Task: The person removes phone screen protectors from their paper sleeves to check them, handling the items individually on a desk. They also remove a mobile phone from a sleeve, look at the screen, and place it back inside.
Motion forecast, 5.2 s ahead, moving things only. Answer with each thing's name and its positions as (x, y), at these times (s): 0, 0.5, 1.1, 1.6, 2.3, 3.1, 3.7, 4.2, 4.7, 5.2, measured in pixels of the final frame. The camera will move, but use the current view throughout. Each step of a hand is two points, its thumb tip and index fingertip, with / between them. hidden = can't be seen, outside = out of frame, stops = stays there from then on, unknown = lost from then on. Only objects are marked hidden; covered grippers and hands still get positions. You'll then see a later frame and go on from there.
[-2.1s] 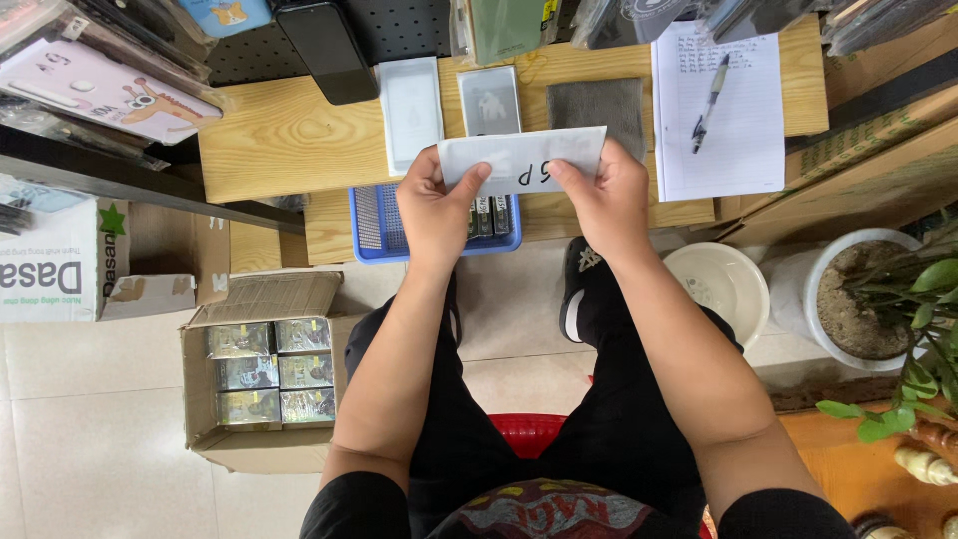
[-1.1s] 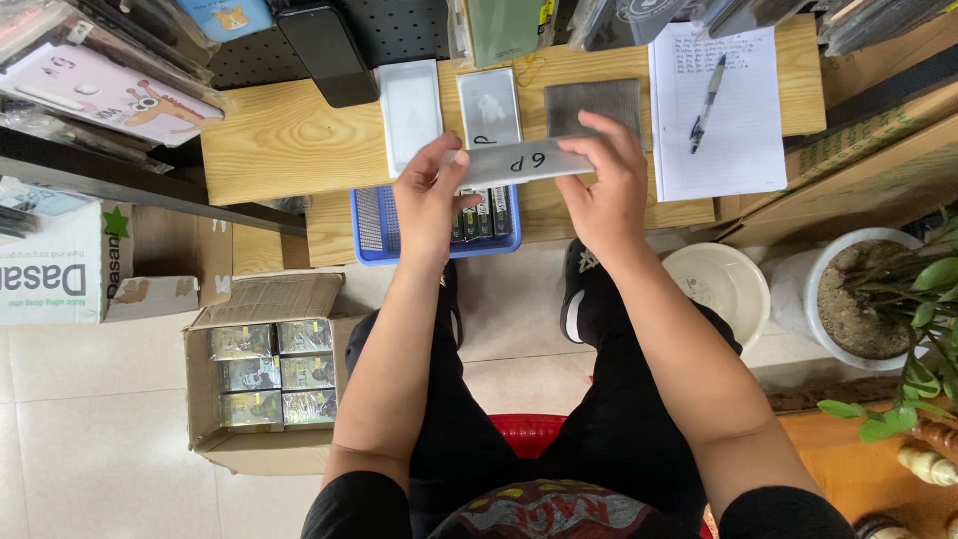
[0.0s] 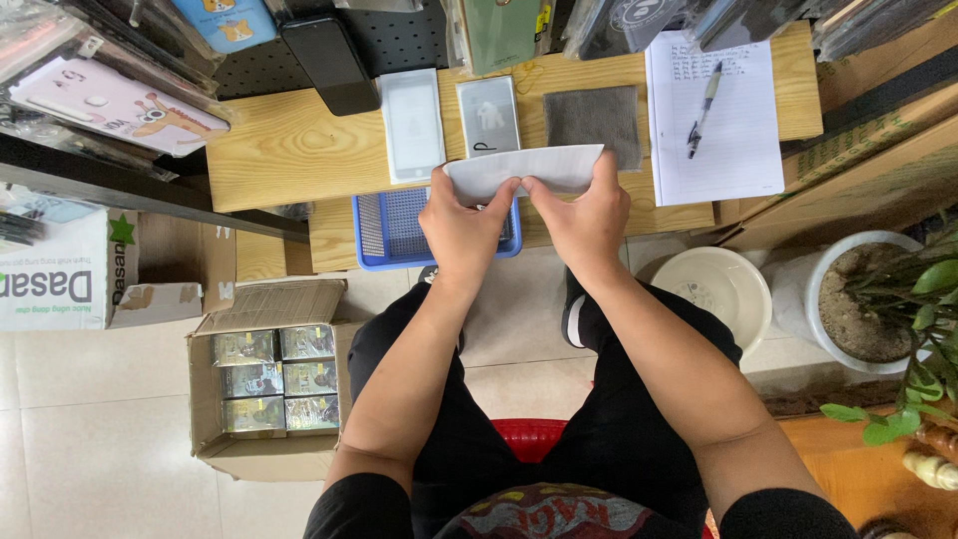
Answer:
white sleeve marked 6P: (524, 171) (513, 161) (519, 142) (477, 150) (458, 156) (494, 138) (458, 144) (468, 106) stops
plain white sleeve: (413, 126) (413, 126) (413, 126) (413, 126) (413, 126) (413, 126) (413, 126) (413, 126) (414, 140) (508, 152)
left hand: (512, 191)/(464, 184) (472, 176)/(461, 165) (447, 159)/(424, 142) (423, 170)/(415, 151) (471, 185)/(463, 160) (489, 197)/(486, 168) (486, 189)/(467, 149) (455, 165)/(452, 165) (413, 190)/(427, 197) (514, 214)/(513, 214)
right hand: (530, 189)/(580, 181) (558, 168)/(569, 166) (582, 163)/(575, 163) (508, 196)/(493, 177) (534, 179)/(521, 167) (524, 176)/(511, 158) (495, 212)/(496, 171) (510, 191)/(518, 158) (521, 183)/(524, 173) (518, 172)/(518, 179)

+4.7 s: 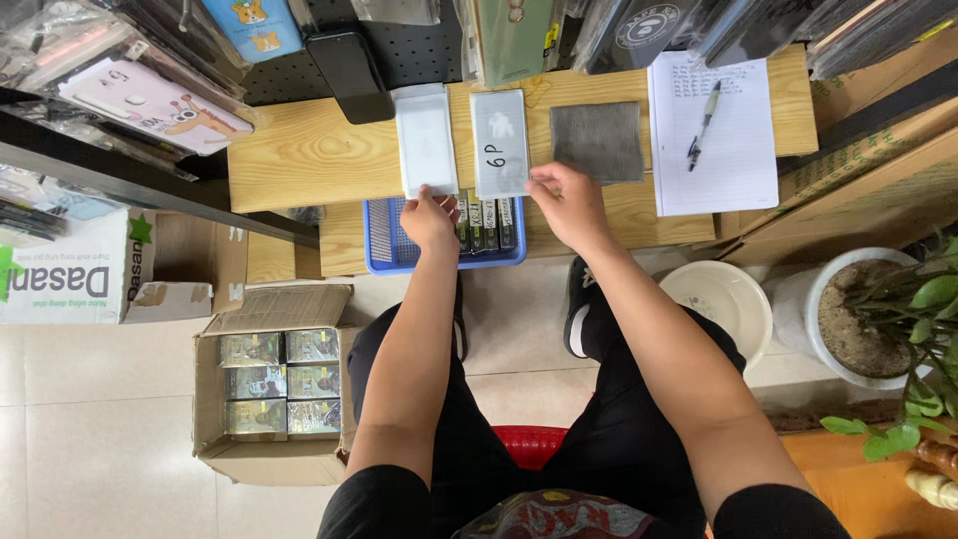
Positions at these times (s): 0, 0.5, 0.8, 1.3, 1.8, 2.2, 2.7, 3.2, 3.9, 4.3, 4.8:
plain white sleeve: (427, 145) (516, 155) (505, 166) (468, 207) (472, 209) (480, 205) (527, 231) (560, 252) (565, 266) (541, 296) (517, 227)
black-framed 11D screen protector: hidden hidden hidden hidden (474, 151) (479, 140) (529, 164) (572, 178) (627, 161) (552, 226) (522, 242)
left hand: (423, 195)/(435, 203) (519, 219)/(519, 219) (474, 180)/(486, 175) (416, 172)/(505, 154) (421, 181)/(533, 198) (434, 181)/(539, 198) (482, 186)/(577, 223) (513, 203)/(601, 239) (559, 242)/(621, 256) (511, 198)/(597, 227) (481, 184)/(564, 207)
right hand: (527, 189)/(530, 180) (524, 179)/(524, 186) (515, 195)/(513, 198) (493, 291)/(485, 298) (490, 278)/(488, 283) (495, 284)/(489, 283) (597, 172)/(538, 139) (623, 161)/(565, 129) (702, 113)/(652, 84) (603, 159)/(559, 138) (569, 192)/(531, 159)

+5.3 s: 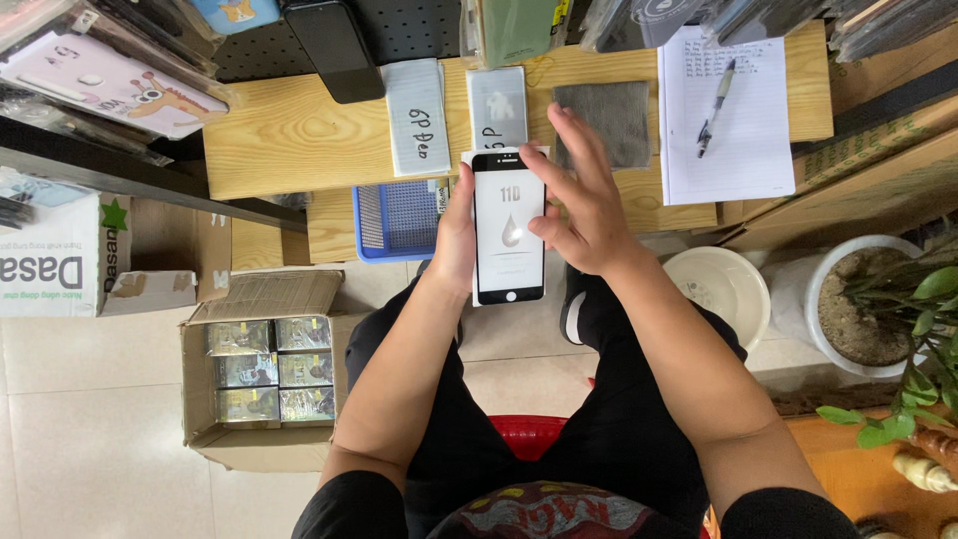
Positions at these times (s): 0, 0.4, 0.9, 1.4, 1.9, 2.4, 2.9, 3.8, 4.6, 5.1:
plain white sleeve: (477, 232) (460, 199) (430, 185) (469, 219) (474, 210) (468, 194) (473, 215) (468, 211) (472, 210) (505, 227)
black-framed 11D screen protector: (509, 228) (470, 205) (442, 191) (500, 226) (475, 213) (456, 205) (498, 234) (489, 217) (492, 217) (525, 248)
left hand: (469, 159)/(545, 170) (407, 144)/(501, 145) (371, 134)/(478, 131) (467, 164)/(525, 176) (432, 153)/(495, 134) (409, 145)/(473, 126) (478, 172)/(529, 181) (451, 144)/(520, 138) (460, 129)/(525, 151) (518, 176)/(569, 183)
right hand: (528, 231)/(522, 154) (487, 300)/(455, 246) (466, 338)/(432, 287) (524, 247)/(492, 196) (509, 277)/(488, 214) (480, 300)/(452, 262) (529, 223)/(512, 166) (485, 288)/(455, 237) (486, 312)/(453, 255) (531, 242)/(513, 167)

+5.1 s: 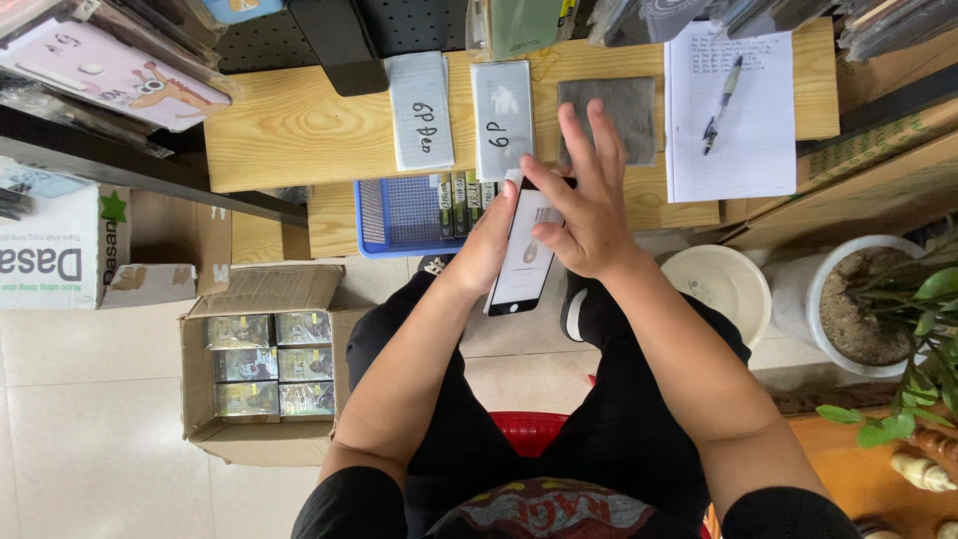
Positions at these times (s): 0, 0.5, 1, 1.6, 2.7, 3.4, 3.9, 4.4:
plain white sleeve: (510, 225) (514, 207) (514, 189) (495, 237) (442, 203) (457, 244) (463, 246) (467, 243)
black-framed 11D screen protector: (530, 246) (534, 233) (522, 214) (515, 230) (455, 199) (436, 189) (433, 188) (430, 184)
left hand: (524, 173)/(574, 181) (510, 224)/(525, 145) (544, 222)/(513, 145) (516, 176)/(509, 159) (421, 136)/(444, 157) (384, 153)/(433, 140) (375, 156)/(425, 131) (362, 155)/(412, 120)
right hand: (537, 240)/(519, 165) (554, 246)/(544, 159) (556, 263)/(536, 176) (538, 234)/(520, 169) (492, 328)/(470, 274) (511, 288)/(486, 236) (534, 287)/(488, 232) (555, 254)/(492, 224)

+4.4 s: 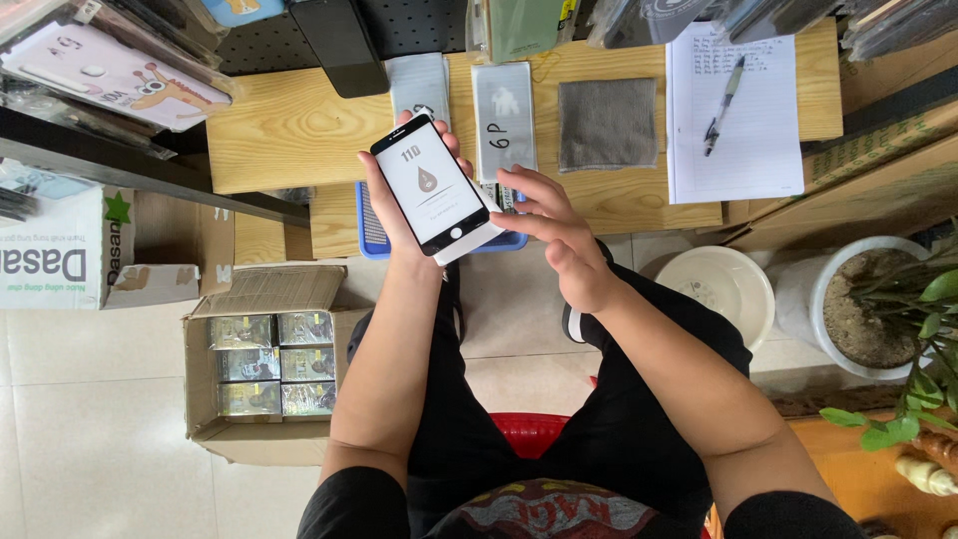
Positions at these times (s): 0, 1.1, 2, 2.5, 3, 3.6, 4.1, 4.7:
plain white sleeve: (467, 243) (498, 223) (507, 184) (483, 186) (479, 170) (526, 221) (534, 252) (535, 228)
black-framed 11D screen protector: (430, 184) (486, 209) (516, 203) (512, 201) (519, 231) (576, 190) (583, 190) (596, 196)
left hand: (362, 154)/(412, 120) (423, 152)/(490, 118) (512, 198)/(518, 141) (477, 167)/(469, 135) (494, 161)/(502, 143) (548, 184)/(540, 167) (542, 186)/(555, 185) (531, 188)/(543, 188)
right hand: (554, 254)/(491, 224) (571, 211)/(518, 169) (605, 188)/(555, 139) (510, 231)/(532, 158) (552, 164)/(518, 158) (647, 140)/(601, 108) (669, 145)/(601, 109) (671, 155)/(612, 101)

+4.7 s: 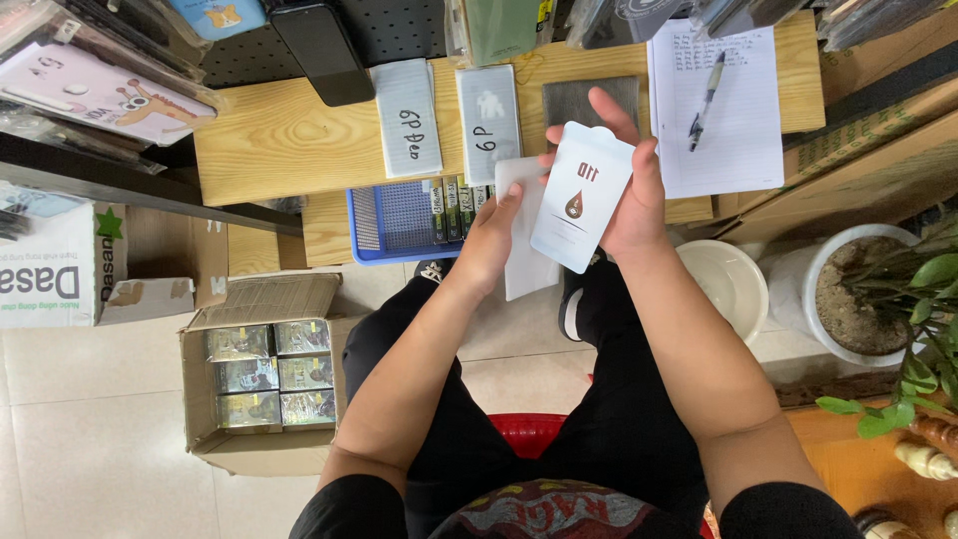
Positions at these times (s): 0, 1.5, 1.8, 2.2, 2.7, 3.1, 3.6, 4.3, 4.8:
plain white sleeve: (524, 229) (548, 201) (532, 194) (514, 291) (504, 299) (501, 301) (511, 293) (433, 208) (487, 285)
black-framed 11D screen protector: (581, 196) (561, 182) (544, 182) (517, 207) (510, 220) (513, 226) (520, 210) (453, 175) (494, 198)
left hand: (518, 190)/(531, 189) (546, 212)/(559, 166) (533, 200)/(550, 166) (478, 182)/(548, 182) (466, 199)/(550, 199) (468, 204)/(550, 204) (492, 187)/(545, 181) (409, 158)/(480, 135) (467, 167)/(519, 163)
right hand: (652, 153)/(593, 102) (575, 159)/(569, 122) (564, 165)/(564, 123) (595, 171)/(563, 129) (594, 175)/(548, 160) (586, 165)/(547, 157) (558, 186)/(550, 126) (465, 315)/(433, 263) (557, 193)/(547, 128)

